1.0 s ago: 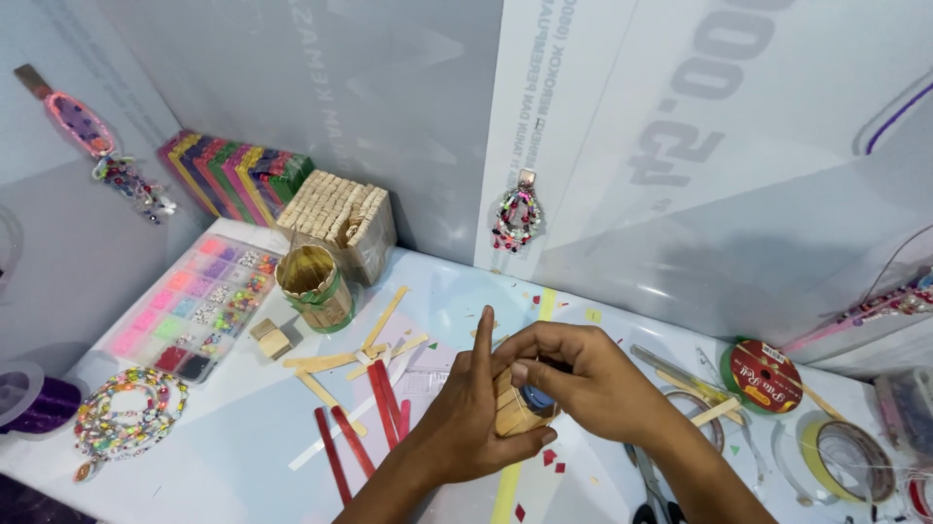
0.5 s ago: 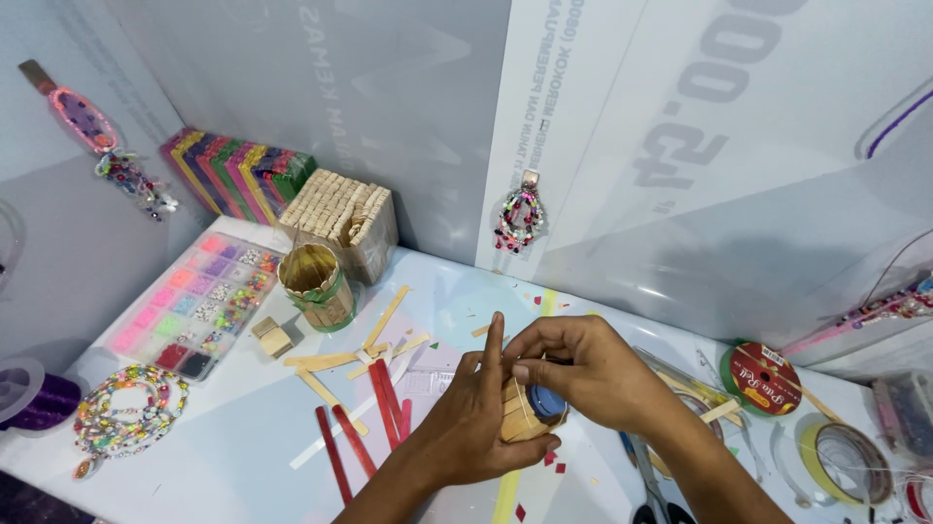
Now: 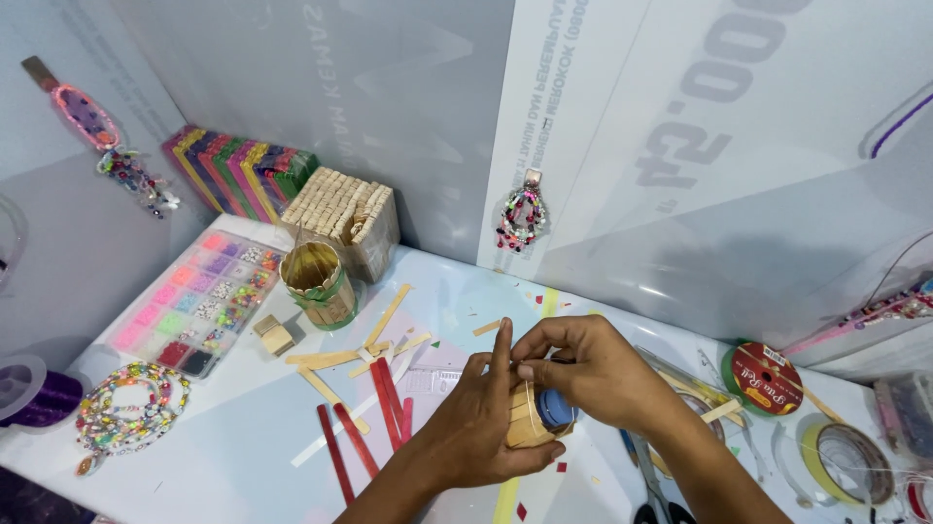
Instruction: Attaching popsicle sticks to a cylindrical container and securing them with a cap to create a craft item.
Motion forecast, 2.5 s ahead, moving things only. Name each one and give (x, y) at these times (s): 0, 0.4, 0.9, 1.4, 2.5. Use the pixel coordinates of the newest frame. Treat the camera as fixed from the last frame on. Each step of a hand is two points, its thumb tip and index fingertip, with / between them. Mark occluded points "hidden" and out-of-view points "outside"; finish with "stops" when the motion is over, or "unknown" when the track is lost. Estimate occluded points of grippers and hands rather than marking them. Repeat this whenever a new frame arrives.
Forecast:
thin white string: (529, 402) (537, 408) (538, 402) (540, 388) (559, 378)
left hand: (559, 455)/(504, 324) (559, 464)/(521, 334) (560, 469)/(526, 338) (553, 458)/(512, 329) (550, 442)/(500, 322)
right hand: (521, 366)/(508, 365) (530, 380)/(527, 376) (544, 385)/(541, 376) (562, 382)/(556, 381) (578, 379)/(576, 376)

